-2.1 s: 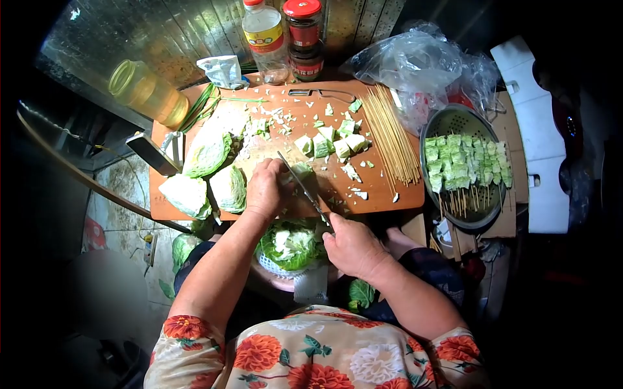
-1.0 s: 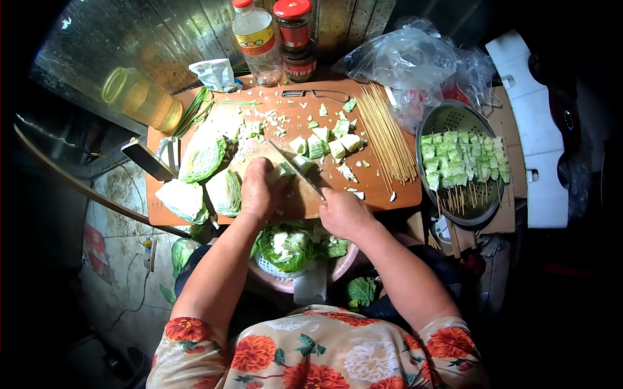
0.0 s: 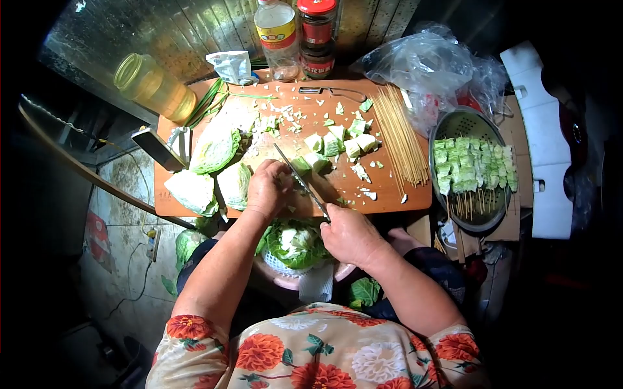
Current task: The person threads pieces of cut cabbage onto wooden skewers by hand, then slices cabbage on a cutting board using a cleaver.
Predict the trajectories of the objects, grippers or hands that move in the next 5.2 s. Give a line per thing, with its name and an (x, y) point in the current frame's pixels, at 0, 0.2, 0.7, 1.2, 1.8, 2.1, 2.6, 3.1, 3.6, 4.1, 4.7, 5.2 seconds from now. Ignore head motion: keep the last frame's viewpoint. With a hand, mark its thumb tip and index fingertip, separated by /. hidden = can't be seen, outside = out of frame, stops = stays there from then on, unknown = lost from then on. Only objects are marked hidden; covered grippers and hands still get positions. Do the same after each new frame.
steel cleaver: (303, 182) (302, 182) (299, 178) (300, 166) (289, 185) (283, 195) (282, 197) (330, 208) (350, 195) stops
pale green cabbage wedge: (235, 185) (235, 185) (235, 185) (235, 185) (239, 186) (250, 191) (253, 191) (256, 195) (261, 194) (266, 197) (274, 196) (275, 196)
green cabbage strip: (290, 170) (290, 171) (291, 168) (288, 157) (285, 162) stops
left hand: (286, 182)/(287, 173) (287, 182)/(286, 172) (288, 182)/(284, 171) (285, 171)/(281, 157) (229, 184)/(232, 165) (241, 192)/(235, 172) (243, 191)/(234, 159) (249, 196)/(240, 180) (256, 201)/(246, 175) (259, 214)/(253, 183) (267, 217)/(258, 184) (265, 217)/(257, 185)
right hand: (327, 225)/(330, 220) (326, 224)/(329, 221) (318, 213)/(323, 208) (315, 206)/(323, 204) (309, 228)/(317, 222) (306, 237)/(311, 226) (304, 240)/(310, 227) (373, 230)/(363, 209) (392, 205)/(378, 187) (273, 217)/(271, 190) (276, 213)/(282, 186) (273, 213)/(282, 188)

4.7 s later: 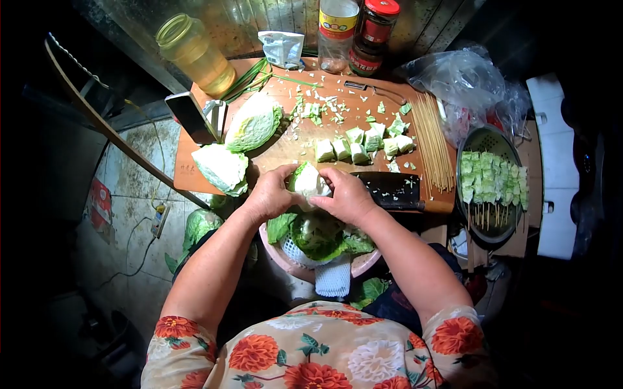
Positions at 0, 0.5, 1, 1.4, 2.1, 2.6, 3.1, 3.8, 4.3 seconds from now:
steel cleaver: (389, 192) (389, 192) (389, 192) (389, 192) (389, 192) (380, 192) (387, 201) (356, 208) (352, 204)
pale green cabbage wedge: (306, 184) (306, 183) (306, 184) (304, 185) (271, 162) stops
white cabbage heart piece: hidden hidden hidden (324, 182) (326, 188) (335, 194) (335, 189) (338, 191) (340, 190)
left hand: (303, 202)/(296, 168) (301, 202)/(295, 169) (308, 200)/(297, 169) (301, 199)/(299, 167) (315, 170)/(299, 161) (329, 196)/(331, 181) (322, 194)/(313, 187) (336, 199)/(324, 193) (332, 198)/(321, 193)
right hand: (313, 199)/(322, 173) (311, 199)/(322, 175) (313, 201)/(322, 175) (322, 198)/(321, 174) (328, 205)/(327, 182) (402, 207)/(407, 182) (429, 230)/(429, 218) (368, 256)/(373, 237) (366, 249)/(372, 233)

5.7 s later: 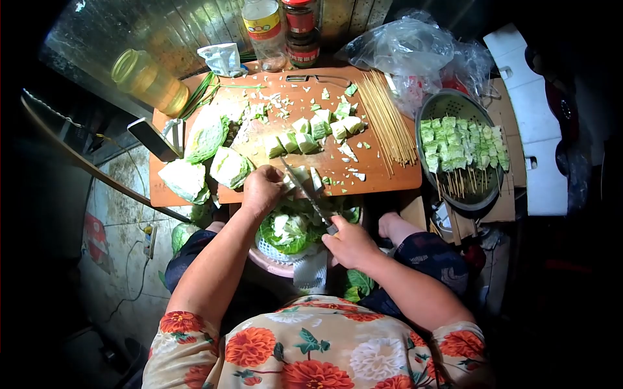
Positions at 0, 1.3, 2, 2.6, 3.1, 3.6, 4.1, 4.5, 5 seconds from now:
steel cleaver: (307, 193) (299, 172) (275, 179) (276, 175) (272, 179) (265, 191) (268, 190) (264, 180) (257, 172)
pale green cabbage wedge: (231, 167) (235, 168) (249, 175) (260, 176) stops
white cabbage heart piece: (299, 179) (331, 161) stops
left hand: (282, 184)/(279, 180) (223, 169)/(215, 148) (240, 178)/(223, 173) (252, 178)/(238, 161) (252, 184)/(241, 166) (255, 183)/(241, 169) (254, 180)/(243, 167) (249, 181)/(242, 168) (253, 186)/(243, 170)
right hand: (325, 238)/(333, 219) (331, 224)/(335, 202) (309, 228)/(313, 208) (307, 223)/(312, 203) (301, 226)/(307, 207) (297, 237)/(302, 217) (298, 235)/(304, 215) (297, 224)/(303, 213) (283, 212)/(289, 196)

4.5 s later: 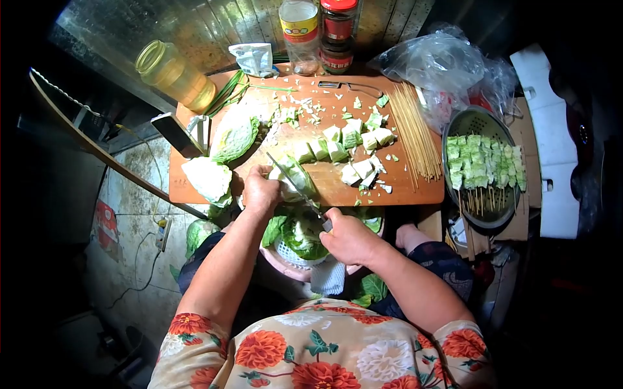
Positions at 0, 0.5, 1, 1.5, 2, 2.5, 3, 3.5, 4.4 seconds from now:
steel cleaver: (296, 188) (287, 178) (295, 166) (329, 176) (333, 203) (325, 197) (340, 192) (333, 202) (326, 201)
pale green cabbage wedge: (289, 181) (288, 180) (262, 166) (265, 174) stops
green cabbage strip: hidden (302, 180) (302, 180) (316, 184) (319, 183) (319, 182) (318, 181) (318, 179) (311, 183)
left hand: (275, 185)/(269, 171) (279, 190)/(269, 173) (258, 168)/(256, 149) (308, 193)/(307, 185) (315, 193)/(312, 184) (317, 198)/(312, 187) (314, 192)/(307, 181) (316, 193)/(307, 186) (302, 190)/(301, 187)
right hand: (325, 234)/(331, 222) (310, 220)/(317, 204) (315, 219)/(322, 204) (348, 233)/(355, 215) (356, 252)/(361, 235) (349, 240)/(356, 228) (360, 242)/(366, 227) (352, 248)/(358, 234) (352, 248)/(356, 235)

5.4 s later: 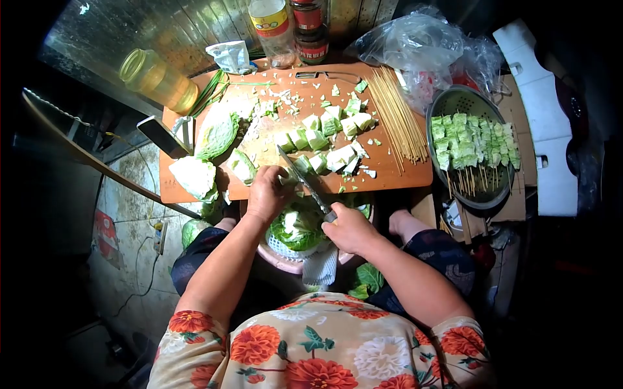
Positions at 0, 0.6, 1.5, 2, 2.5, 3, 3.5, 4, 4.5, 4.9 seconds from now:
steel cleaver: (305, 181) (304, 172) (284, 185) (278, 192) (275, 190) (272, 186) (272, 191) (267, 183) (268, 184) (282, 201)
pale green cabbage wedge: (242, 166) (242, 166) (253, 185) (255, 191) (256, 194) (260, 189) (262, 188) (259, 183) (246, 173) (245, 175)
left hand: (291, 187)/(284, 177) (263, 177)/(266, 160) (247, 190)/(235, 181) (252, 193)/(248, 178) (258, 191)/(249, 175) (259, 183)/(251, 179) (257, 183)/(248, 178) (258, 182)/(251, 179) (242, 170)/(234, 162) (241, 170)/(236, 158)
right hand: (326, 224)/(333, 212) (326, 226)/(335, 215) (312, 233)/(317, 215) (304, 236)/(312, 220) (315, 227)/(313, 208) (302, 234)/(306, 215) (304, 235)/(309, 221) (296, 224)/(301, 209) (302, 230)/(303, 215) (320, 239)/(322, 227)

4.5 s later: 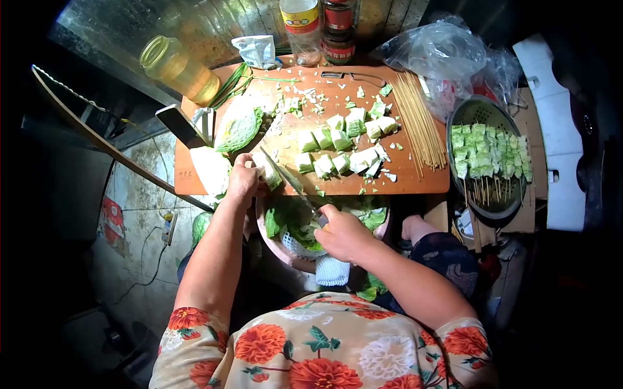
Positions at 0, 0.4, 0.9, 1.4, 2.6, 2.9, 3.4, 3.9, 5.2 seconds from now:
steel cleaver: (291, 182) (304, 199) (321, 207) (311, 195) (287, 178) (293, 172) (286, 188) (285, 185) (286, 179)
pale green cabbage wedge: (268, 169) (267, 171) (277, 173) (277, 173) (275, 178) (273, 180) (271, 181) (273, 182) (269, 188)
left hand: (263, 166)/(255, 157) (262, 166)/(257, 153) (272, 174)/(271, 162) (275, 176)/(271, 175) (278, 174)/(271, 175) (272, 175)/(268, 178) (267, 177)/(264, 180) (269, 176)/(266, 179) (264, 191)/(262, 187)
right hand: (324, 230)/(324, 215) (341, 239)/(341, 228) (360, 223)/(358, 218) (364, 224)/(359, 212) (314, 212)/(323, 207) (313, 208)/(324, 202) (315, 227)/(325, 219) (312, 221)/(322, 215) (316, 208)/(318, 207)

